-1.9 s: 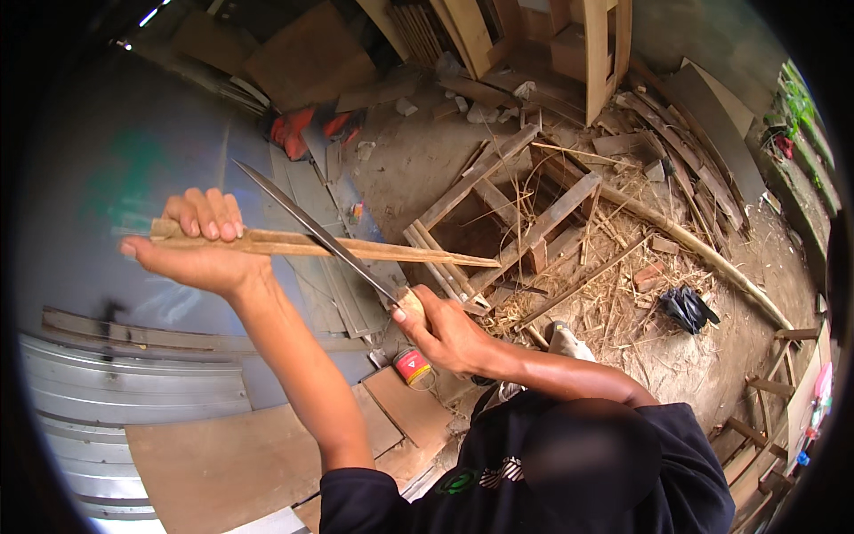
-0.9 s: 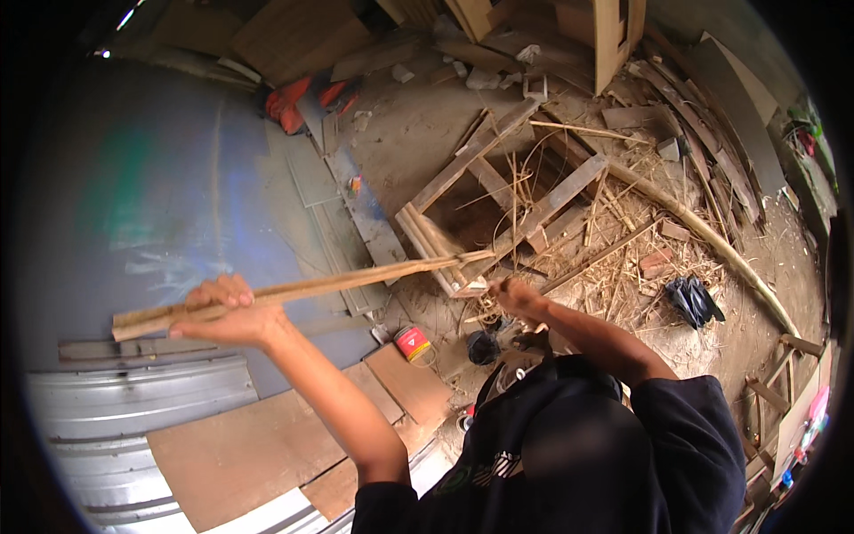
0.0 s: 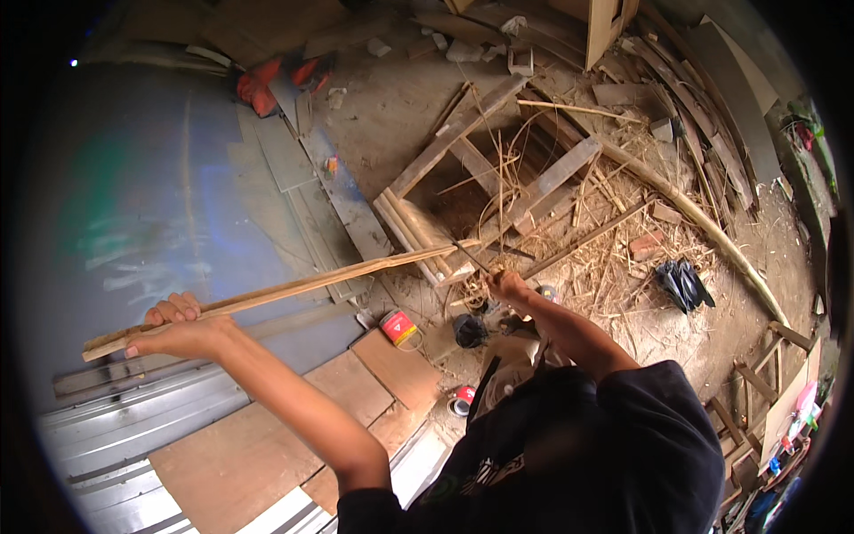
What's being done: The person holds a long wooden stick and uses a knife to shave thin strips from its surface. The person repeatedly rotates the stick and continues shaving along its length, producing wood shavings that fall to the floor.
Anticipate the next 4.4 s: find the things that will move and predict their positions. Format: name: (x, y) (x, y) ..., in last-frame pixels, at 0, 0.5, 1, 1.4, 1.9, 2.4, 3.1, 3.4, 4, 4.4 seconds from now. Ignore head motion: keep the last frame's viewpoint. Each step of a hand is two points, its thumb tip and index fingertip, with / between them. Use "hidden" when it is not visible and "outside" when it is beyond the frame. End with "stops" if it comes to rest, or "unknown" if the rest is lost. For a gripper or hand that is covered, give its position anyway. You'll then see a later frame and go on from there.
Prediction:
long wooden stick: (287, 290) (299, 280) (289, 282) (292, 284) (288, 284) (274, 276) (284, 267) (284, 251) (274, 258) (276, 259)
long knife with wooden handle: (476, 263) (488, 263) (387, 271) (376, 269) (497, 286) (358, 266) (463, 271) (395, 260) (360, 268) (363, 282)
left hand: (126, 364)/(161, 320) (122, 351)/(155, 312) (121, 346)/(162, 319) (124, 350)/(161, 320) (126, 359)/(156, 312) (122, 330)/(163, 299) (127, 300)/(151, 274) (131, 269)/(153, 251) (144, 276)/(156, 257) (148, 279)/(155, 265)
right hand: (485, 276)/(494, 282) (495, 278)/(501, 287) (419, 297)/(423, 296) (432, 298)/(437, 301) (493, 285)/(503, 291) (412, 302)/(419, 303) (470, 289)/(476, 294) (423, 290)/(425, 301) (418, 305)/(422, 302) (418, 320)/(419, 317)

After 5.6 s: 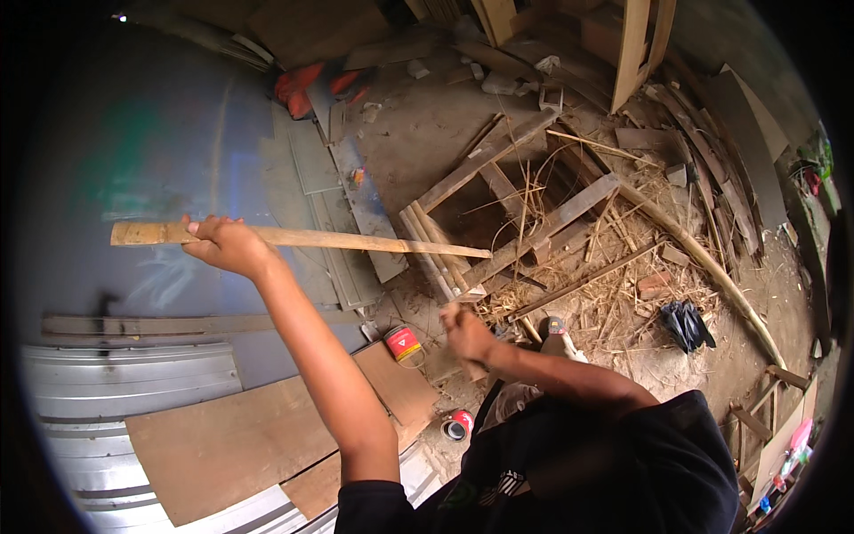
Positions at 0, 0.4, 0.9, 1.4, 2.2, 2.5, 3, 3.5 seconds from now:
long wooden stick: (300, 238) (299, 246) (298, 267) (291, 281) (301, 280) (304, 277) (335, 269) (346, 264)
long knife with wooden handle: (434, 280) (440, 285) (397, 294) (392, 295) (422, 288) (467, 289) (475, 280) (481, 299)
left hand: (194, 227)/(195, 215) (196, 241)/(207, 232) (198, 271)/(211, 259) (177, 297)/(213, 266) (201, 290)/(246, 268) (214, 288)/(258, 272) (239, 285)/(284, 268) (227, 277)/(274, 264)
right hand: (442, 312)/(444, 317) (454, 309)/(459, 323) (422, 335)/(433, 329) (425, 340)/(433, 338) (432, 315)/(441, 319) (471, 301)/(471, 317) (478, 296)/(478, 310) (499, 311)/(500, 318)

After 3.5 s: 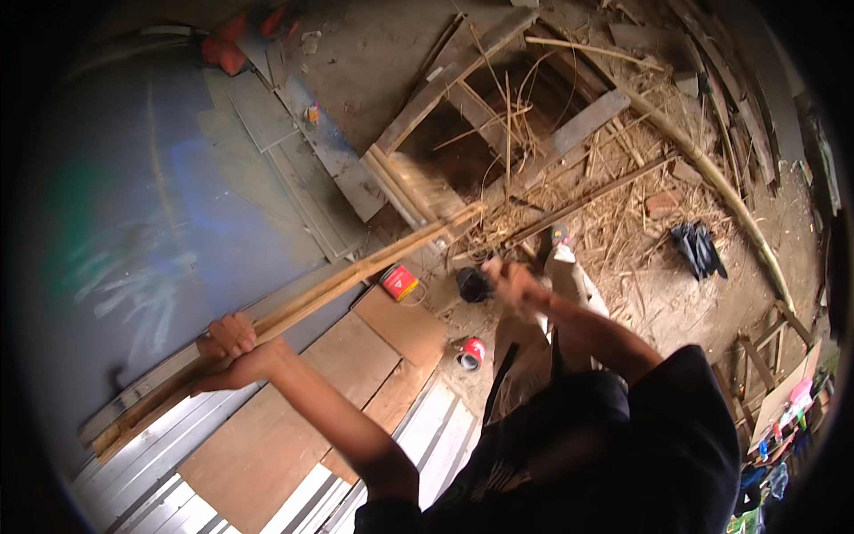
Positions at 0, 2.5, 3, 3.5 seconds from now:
long wooden stick: (294, 311) (318, 326) stops
long knife with wooden handle: (470, 254) (487, 247) (476, 245) (502, 260)
left hand: (188, 394)/(221, 356) (218, 425)/(247, 371) (216, 415)/(241, 364) (224, 418)/(246, 370)
right hand: (492, 267)/(494, 271) (497, 261)/(505, 272) (498, 260)/(505, 267) (512, 254)/(523, 260)

